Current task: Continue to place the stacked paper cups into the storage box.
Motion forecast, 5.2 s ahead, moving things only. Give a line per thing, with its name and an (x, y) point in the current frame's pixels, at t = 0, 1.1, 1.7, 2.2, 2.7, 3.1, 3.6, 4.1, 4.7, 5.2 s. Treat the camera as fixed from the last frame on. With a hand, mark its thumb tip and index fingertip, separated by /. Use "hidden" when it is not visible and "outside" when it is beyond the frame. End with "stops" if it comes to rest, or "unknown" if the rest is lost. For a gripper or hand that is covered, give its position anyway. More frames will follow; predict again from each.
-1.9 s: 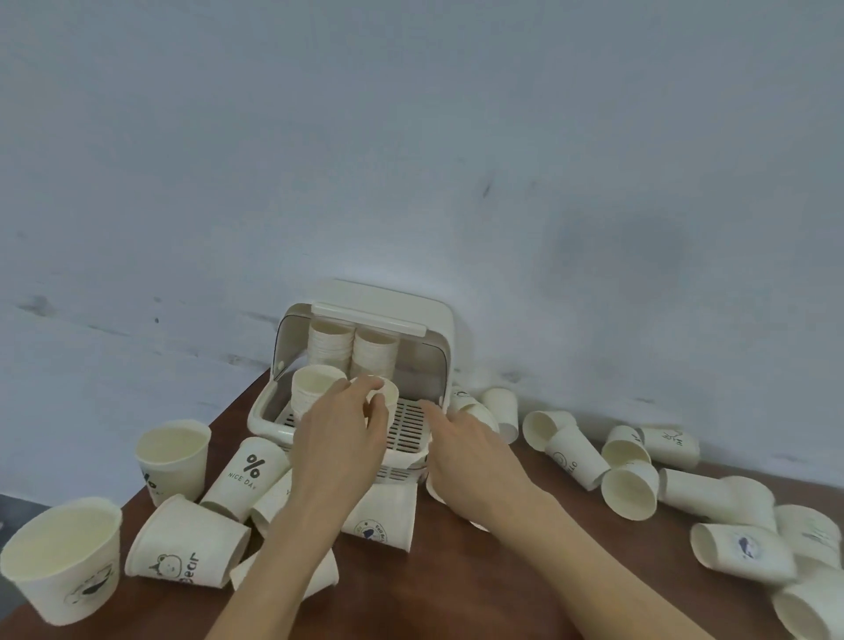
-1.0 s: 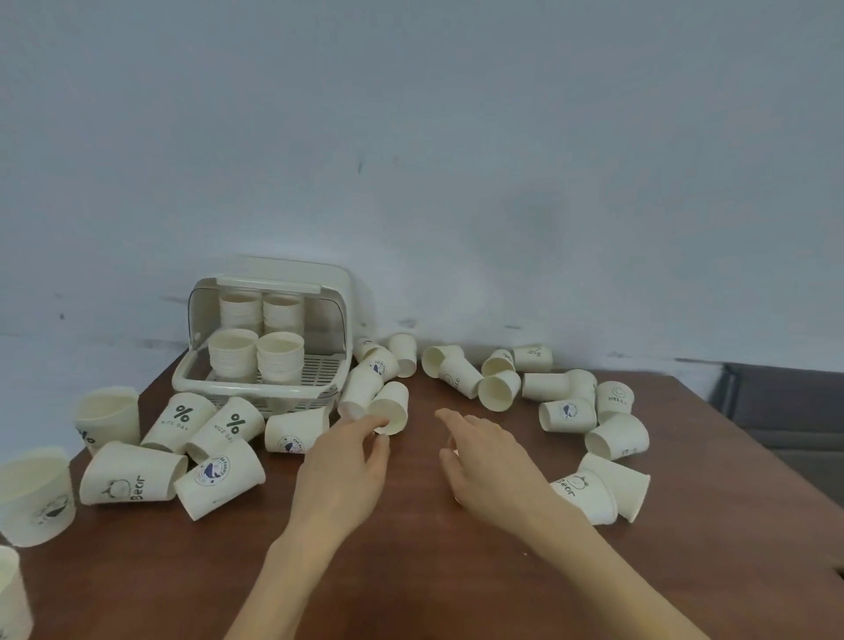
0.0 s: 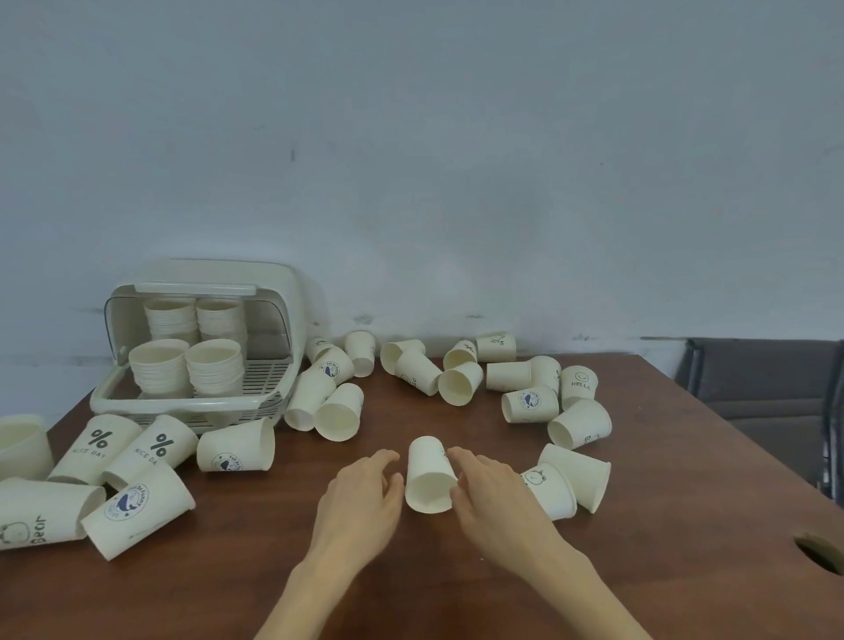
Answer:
HELLO smiley paper cup: (418, 372) (418, 372) (410, 366) (403, 361) (394, 356) (393, 357) (391, 355) (331, 322) (203, 293) (209, 343)
whale logo paper cup: (334, 367) (334, 367) (334, 367) (334, 367) (334, 367) (339, 354) (347, 336) (227, 310) (123, 298) (137, 317)
left hand: (398, 468)/(401, 445) (405, 417)/(409, 403) (384, 384)/(387, 374) (374, 383)/(378, 373) (344, 355)/(350, 346) (338, 362)/(344, 354) (335, 337)/(337, 335) (212, 303)/(217, 305) (100, 298)/(110, 299) (116, 315)/(127, 317)
right hand: (454, 476)/(443, 442) (447, 385)/(441, 377) (398, 359)/(395, 352) (408, 368)/(406, 362) (409, 348)/(404, 346) (411, 351)/(402, 347) (404, 349)/(398, 345) (333, 324)/(328, 323) (213, 300)/(206, 298) (218, 345)/(212, 347)

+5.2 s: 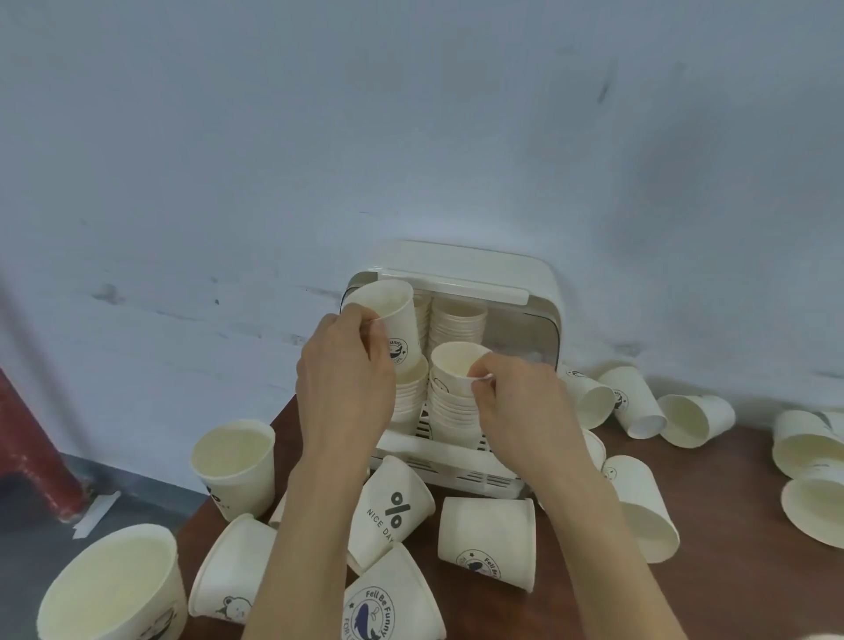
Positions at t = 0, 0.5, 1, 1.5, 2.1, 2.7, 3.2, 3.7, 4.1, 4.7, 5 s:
whale logo paper cup: (389, 323) (396, 339) (401, 359) hidden hidden hidden hidden hidden hidden hidden hidden
stack of paper cups: (454, 410) (454, 410) (454, 410) (491, 377) (504, 353) (507, 356) (517, 336) stops
stack of paper cups: (409, 396) (409, 396) (409, 396) (402, 385) (403, 381) (463, 380) (513, 384) (515, 385) (508, 381) stops
whale logo paper cup: (593, 450) (593, 450) (593, 450) (593, 450) (593, 450) (593, 450) (593, 450) (593, 450) (593, 450) (569, 475) (619, 437)
left hand: (371, 320)/(379, 322) (382, 338)/(389, 344) (384, 366)/(395, 379) (395, 395)/(396, 382) (394, 385)/(393, 375) (460, 384)/(458, 387) (514, 387)/(510, 390) (516, 387)/(515, 358) (536, 350)/(536, 317) (597, 380)/(597, 368) (595, 394)/(593, 384)
right hand: (481, 378)/(467, 376) (473, 391)/(457, 389) (471, 395)/(461, 397) (509, 387)/(502, 377) (518, 365)/(515, 348) (526, 343)/(522, 344) (535, 351)/(531, 352) (542, 348)/(541, 349) (638, 381)/(629, 374) (596, 431)/(593, 437) (651, 412)/(643, 423)

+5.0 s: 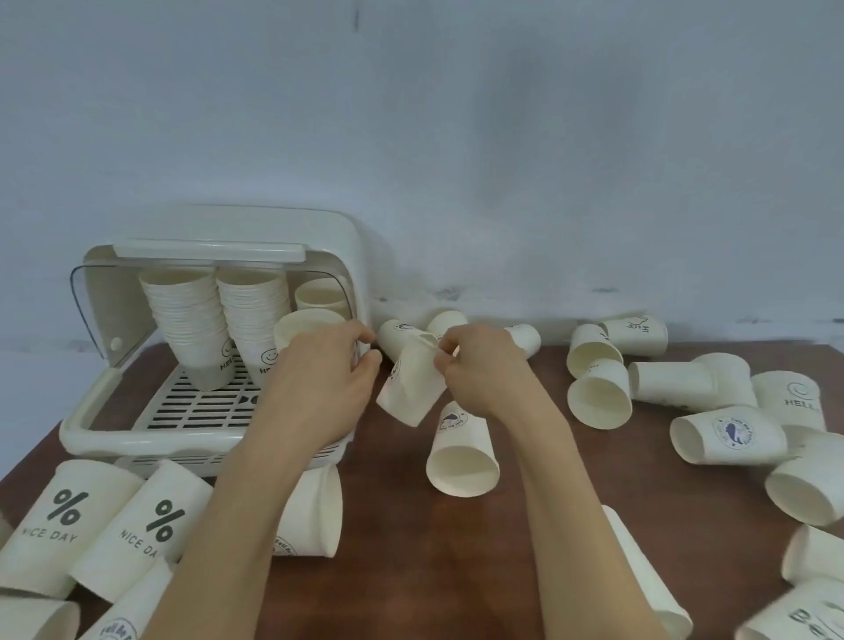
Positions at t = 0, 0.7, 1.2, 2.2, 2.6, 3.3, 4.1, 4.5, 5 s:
whale logo paper cup: (411, 380) (681, 365) outside outside (818, 343) (453, 350) (245, 359) (235, 369) (236, 391)
whale logo paper cup: (728, 435) (728, 435) (728, 435) (689, 416) (609, 396) (365, 389) (185, 383) (177, 384) (175, 387)
left hand: (376, 343)/(380, 333) (503, 395)/(503, 376) (721, 398)/(725, 368) (682, 390)/(689, 379) (608, 373)/(602, 383) (335, 370)/(344, 387) (144, 382)/(159, 388) (141, 394)/(155, 381) (135, 404)/(155, 396)
right hand: (441, 349)/(438, 362) (678, 344)/(664, 359) outside/(838, 339) outside outside/(831, 342) (513, 330)/(496, 336) (248, 350)/(237, 349) (217, 367)/(220, 363) (247, 409)/(241, 429)

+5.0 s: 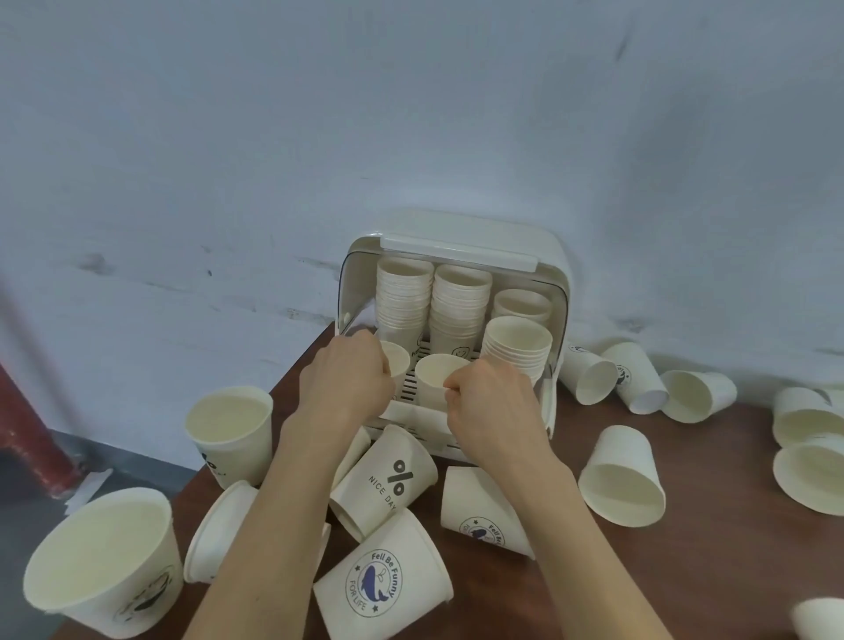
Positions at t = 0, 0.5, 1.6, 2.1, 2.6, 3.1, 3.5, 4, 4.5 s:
whale logo paper cup: (394, 364) (386, 366) (374, 365) stops
white printed paper cup: (811, 474) (811, 474) (811, 474) (811, 474) (811, 474) (811, 474) (815, 463) (796, 455) (830, 425)
left hand: (371, 372)/(379, 368) (365, 377)/(377, 373) outside/(835, 525) outside outside outside outside outside/(840, 483) outside
right hand: (461, 398)/(464, 415) (456, 401)/(450, 393) outside outside outside outside outside outside outside

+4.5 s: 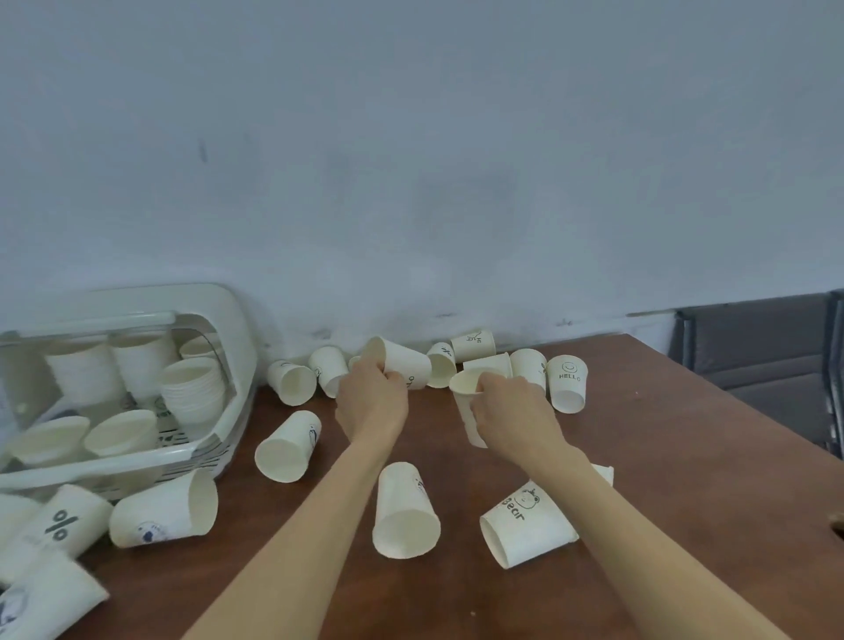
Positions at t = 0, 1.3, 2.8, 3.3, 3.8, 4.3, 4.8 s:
white printed paper cup: (468, 402) (178, 472) (100, 420) (108, 427) (117, 426) (113, 428) (121, 432)
white printed paper cup: (398, 363) (66, 490) outside outside (36, 422) (49, 435) (35, 442)
left hand: (381, 374)/(385, 376) outside outside outside outside/(19, 429) (11, 459)/(30, 456) outside/(10, 448)
right hand: (484, 391)/(486, 394) (175, 454)/(194, 466) (108, 408)/(124, 421) (135, 443)/(135, 439) (144, 446)/(134, 435) (139, 447)/(130, 434) (112, 449)/(115, 444)

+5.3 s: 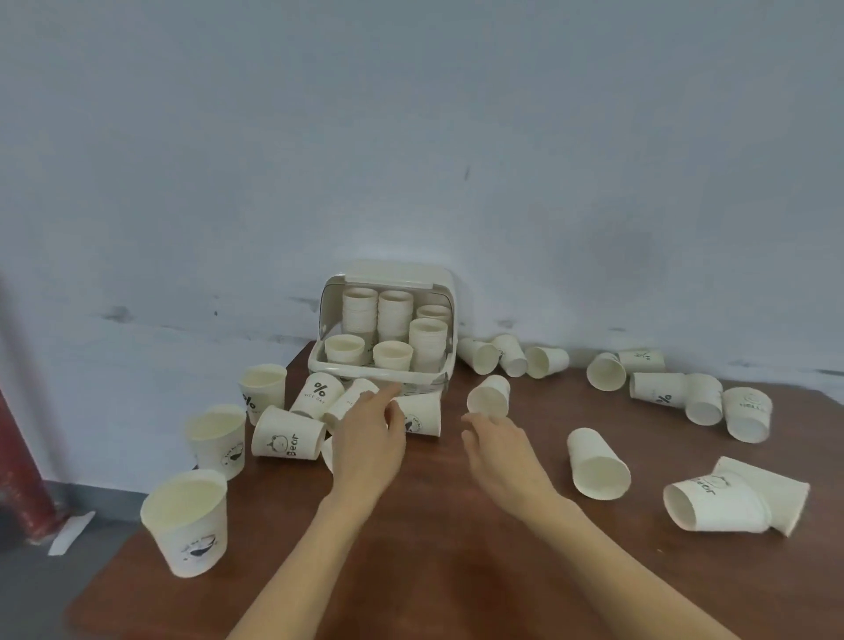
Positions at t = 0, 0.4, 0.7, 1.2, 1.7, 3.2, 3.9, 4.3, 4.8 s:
whale logo paper cup: (328, 454) (328, 454) (328, 454) (328, 448) (423, 430) (442, 413) (364, 303) (337, 293) (347, 298)
whale logo paper cup: (597, 463) (597, 463) (597, 463) (597, 463) (597, 463) (506, 404) (427, 315) (426, 301) (393, 334)
left hand: (392, 399)/(403, 382) (428, 438)/(437, 417) (416, 440)/(425, 420) (374, 439)/(378, 425) (412, 422)/(412, 414) (440, 436)/(439, 425) (368, 316)/(366, 319) (320, 293)/(326, 295) (330, 298)/(338, 302)
right hand: (467, 424)/(459, 413) (506, 451)/(498, 437) (512, 462)/(504, 446) (503, 465)/(494, 448) (503, 473)/(493, 459) (521, 418)/(513, 420) (436, 316)/(429, 310) (432, 299)/(425, 296) (403, 329)/(398, 335)

